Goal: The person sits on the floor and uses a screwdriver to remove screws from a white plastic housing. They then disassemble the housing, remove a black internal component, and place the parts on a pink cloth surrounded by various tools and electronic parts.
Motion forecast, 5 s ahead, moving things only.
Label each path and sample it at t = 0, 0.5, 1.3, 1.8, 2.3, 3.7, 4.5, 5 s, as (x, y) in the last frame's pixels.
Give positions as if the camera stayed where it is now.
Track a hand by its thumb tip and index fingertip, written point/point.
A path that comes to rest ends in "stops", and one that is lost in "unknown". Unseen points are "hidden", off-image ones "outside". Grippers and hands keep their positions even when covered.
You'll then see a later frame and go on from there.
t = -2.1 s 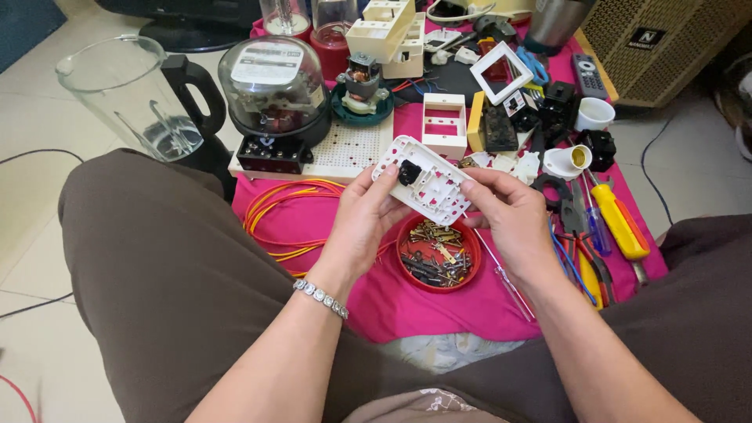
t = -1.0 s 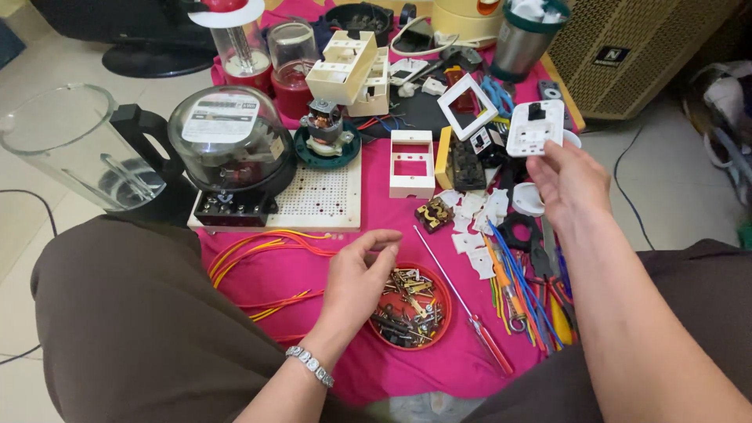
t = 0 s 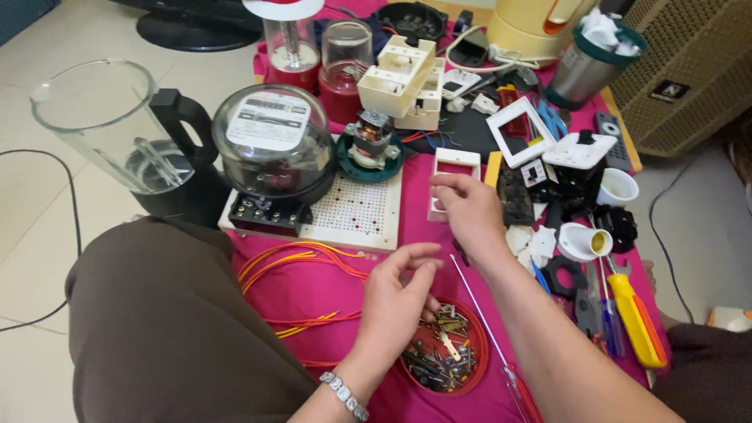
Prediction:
cream plastic switch housing with white faceplate: (397, 74) (397, 74) (396, 74) (425, 71) (415, 204) (429, 258) (431, 259) (444, 274)
cream plastic open back box: (425, 99) (425, 99) (425, 99) (465, 77) (461, 173) (431, 248) stops
left hand: (432, 265)/(440, 249) (370, 227)/(377, 216) (376, 222)/(384, 214) (359, 220)/(365, 210) (340, 218)/(345, 212) (380, 264)/(385, 244) (373, 261)/(387, 240) (387, 266)/(396, 258)
right hand: (439, 188)/(430, 182) (434, 113)/(449, 101) (389, 84)/(404, 102) (425, 93)/(448, 102) (442, 208)/(431, 219) (492, 319)/(483, 287) (486, 332)/(480, 280) (510, 322)/(498, 263)

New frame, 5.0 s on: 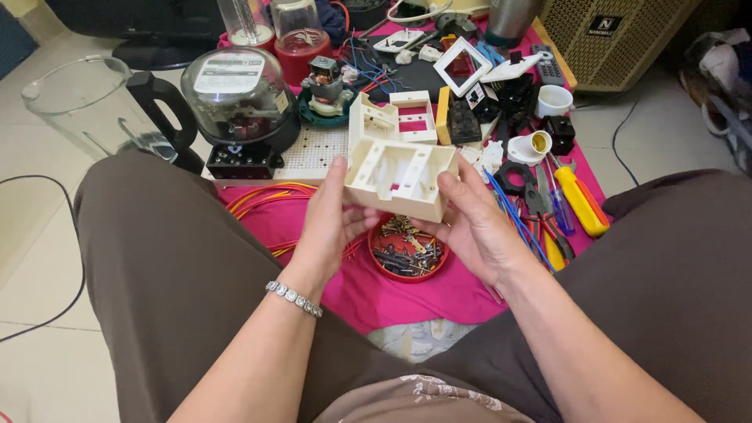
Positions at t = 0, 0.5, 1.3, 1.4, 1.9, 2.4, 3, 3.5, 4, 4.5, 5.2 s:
cream plastic switch housing with white faceplate: (399, 177) (424, 181) (361, 153) (328, 146) (321, 151) (333, 154) (322, 164) (323, 162) (329, 160) (329, 157) (336, 166)
small orange tester screwdriver: (462, 203) (462, 203) (462, 203) (462, 203) (469, 209) (377, 204) (285, 209) (305, 222) (327, 263) (322, 258) (312, 250)
left hand: (339, 158)/(356, 171) (366, 162)/(365, 156) (312, 152)/(338, 161) (285, 153)/(314, 158) (309, 157)/(325, 158) (310, 147)/(338, 151) (297, 131)/(329, 138) (318, 140)/(302, 150) (349, 146)/(292, 137) (363, 154)/(294, 134) (371, 160)/(301, 144)
right hand: (437, 168)/(436, 148) (472, 160)/(432, 188) (482, 161)/(468, 172) (494, 173)/(492, 175) (489, 219)/(497, 206) (456, 199)/(448, 187) (405, 194)/(392, 178) (386, 213)/(375, 182) (392, 211)/(387, 181) (390, 210)/(390, 183) (394, 211)/(395, 181)

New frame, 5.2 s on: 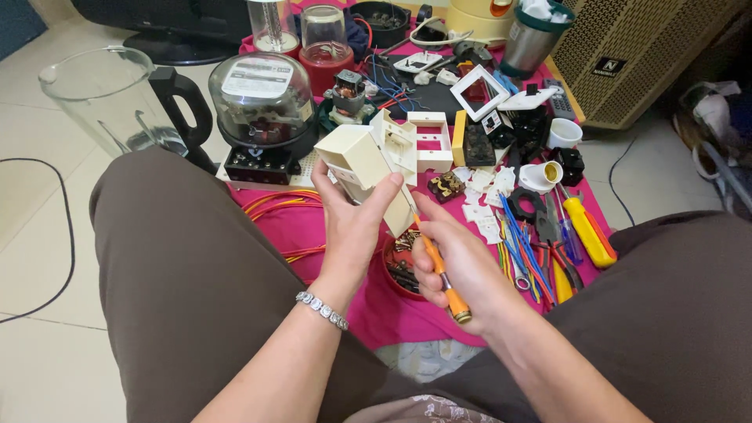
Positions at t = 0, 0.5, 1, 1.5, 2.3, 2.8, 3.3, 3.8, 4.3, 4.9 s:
cream plastic switch housing with white faceplate: (365, 176) (369, 177) (380, 179) (381, 184) (380, 180) (371, 172) (369, 168) (372, 171) (377, 175) (382, 178)
small orange tester screwdriver: (435, 258) (435, 261) (451, 270) (457, 268) (446, 222) (406, 190) (412, 201) stops
left hand: (404, 174)/(330, 152) (409, 174)/(333, 156) (407, 179)/(349, 149) (413, 167)/(326, 131) (404, 165)/(340, 141) (412, 184)/(346, 143) (411, 185)/(338, 131) (416, 190)/(344, 132) (419, 194)/(362, 137) (421, 200)/(361, 137)
right hand: (421, 225)/(419, 196) (424, 227)/(419, 198) (431, 234)/(415, 209) (433, 236)/(418, 208) (433, 200)/(424, 171) (409, 200)/(403, 166) (415, 211)/(401, 164) (413, 211)/(405, 170) (419, 210)/(402, 162) (419, 215)/(413, 172)

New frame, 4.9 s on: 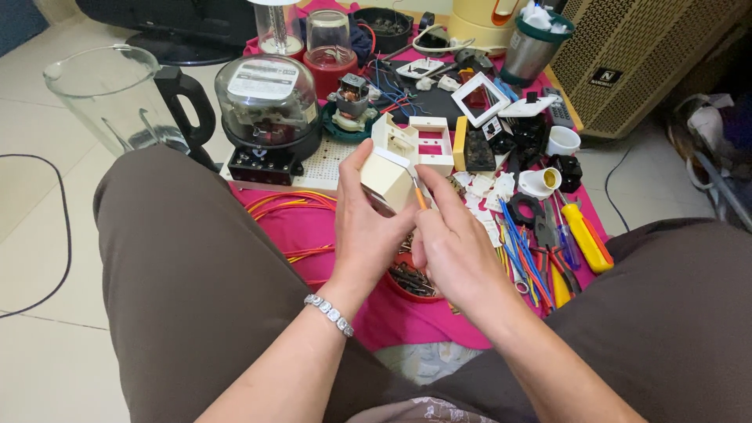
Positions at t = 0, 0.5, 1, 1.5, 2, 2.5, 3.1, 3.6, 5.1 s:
cream plastic switch housing with white faceplate: (388, 180) (374, 176) (382, 189) (385, 191) (388, 193) (372, 184) (370, 174) (368, 175) (378, 184)
white rectangular cover frame: hidden hidden (402, 172) (402, 173) (405, 173) (463, 155) (455, 112) (422, 106) (422, 106)
small orange tester screwdriver: (421, 199) (410, 196) (442, 212) (448, 225) (456, 240) (490, 234) (491, 146) (506, 185) (479, 246)
long red-handled screwdriver: (497, 311) (497, 311) (497, 311) (497, 311) (497, 311) (497, 311) (497, 311) (497, 311) (524, 252)
left hand: (427, 202)/(368, 139) (417, 190)/(354, 139) (407, 171)/(321, 132) (408, 169)/(338, 132) (403, 173)/(342, 136) (362, 153)/(359, 148) (347, 160)/(365, 157) (356, 159)/(366, 169) (392, 176)/(371, 159)
right hand: (425, 216)/(419, 174) (415, 213)/(411, 175) (418, 211)/(426, 191) (411, 216)/(419, 199) (420, 215)/(421, 202) (481, 174)/(458, 178) (492, 92)/(482, 120) (505, 204)/(507, 187) (533, 262)/(505, 248)

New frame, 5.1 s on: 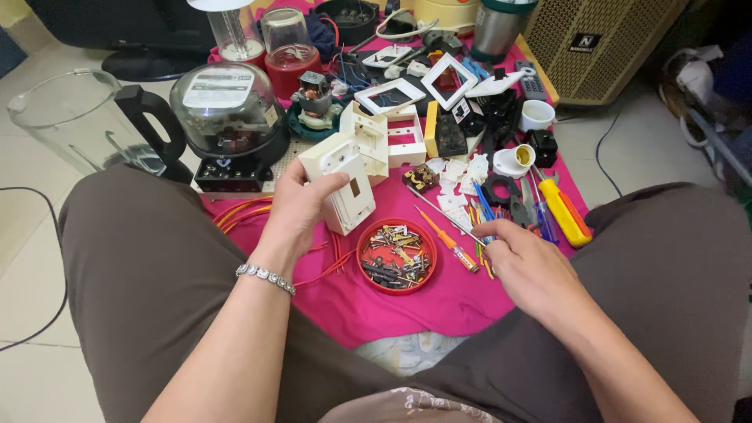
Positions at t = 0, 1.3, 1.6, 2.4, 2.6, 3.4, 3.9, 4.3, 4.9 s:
cream plastic switch housing with white faceplate: (341, 183) (354, 189) stops
long red-handled screwdriver: (476, 240) (438, 246) (435, 255) (420, 266) (422, 267) (437, 276) (429, 283) (437, 281) (427, 282)
left hand: (352, 174)/(332, 159) (361, 190)/(340, 155) (361, 191)/(344, 153) (362, 193)/(346, 156) (365, 194)/(347, 157) (365, 198)/(347, 161) stops
right hand: (499, 247)/(474, 235) (444, 261)/(432, 239) (447, 272)/(430, 247) (423, 277)/(407, 248) (422, 280)/(416, 250) (440, 283)/(421, 255) (437, 286)/(410, 277) (438, 272)/(412, 283) (415, 285)/(414, 280)

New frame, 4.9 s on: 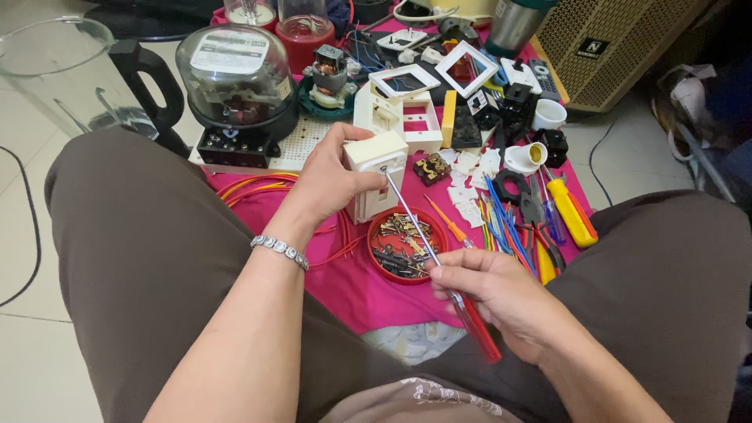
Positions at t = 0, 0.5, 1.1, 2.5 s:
cream plastic switch housing with white faceplate: (377, 175) (376, 176) (378, 175) (379, 160)
long red-handled screwdriver: (444, 273) (450, 263) (446, 192) (410, 151)
right hand: (432, 274)/(431, 270) (440, 261)/(434, 261) (418, 187)/(416, 183) (392, 173)/(397, 176)

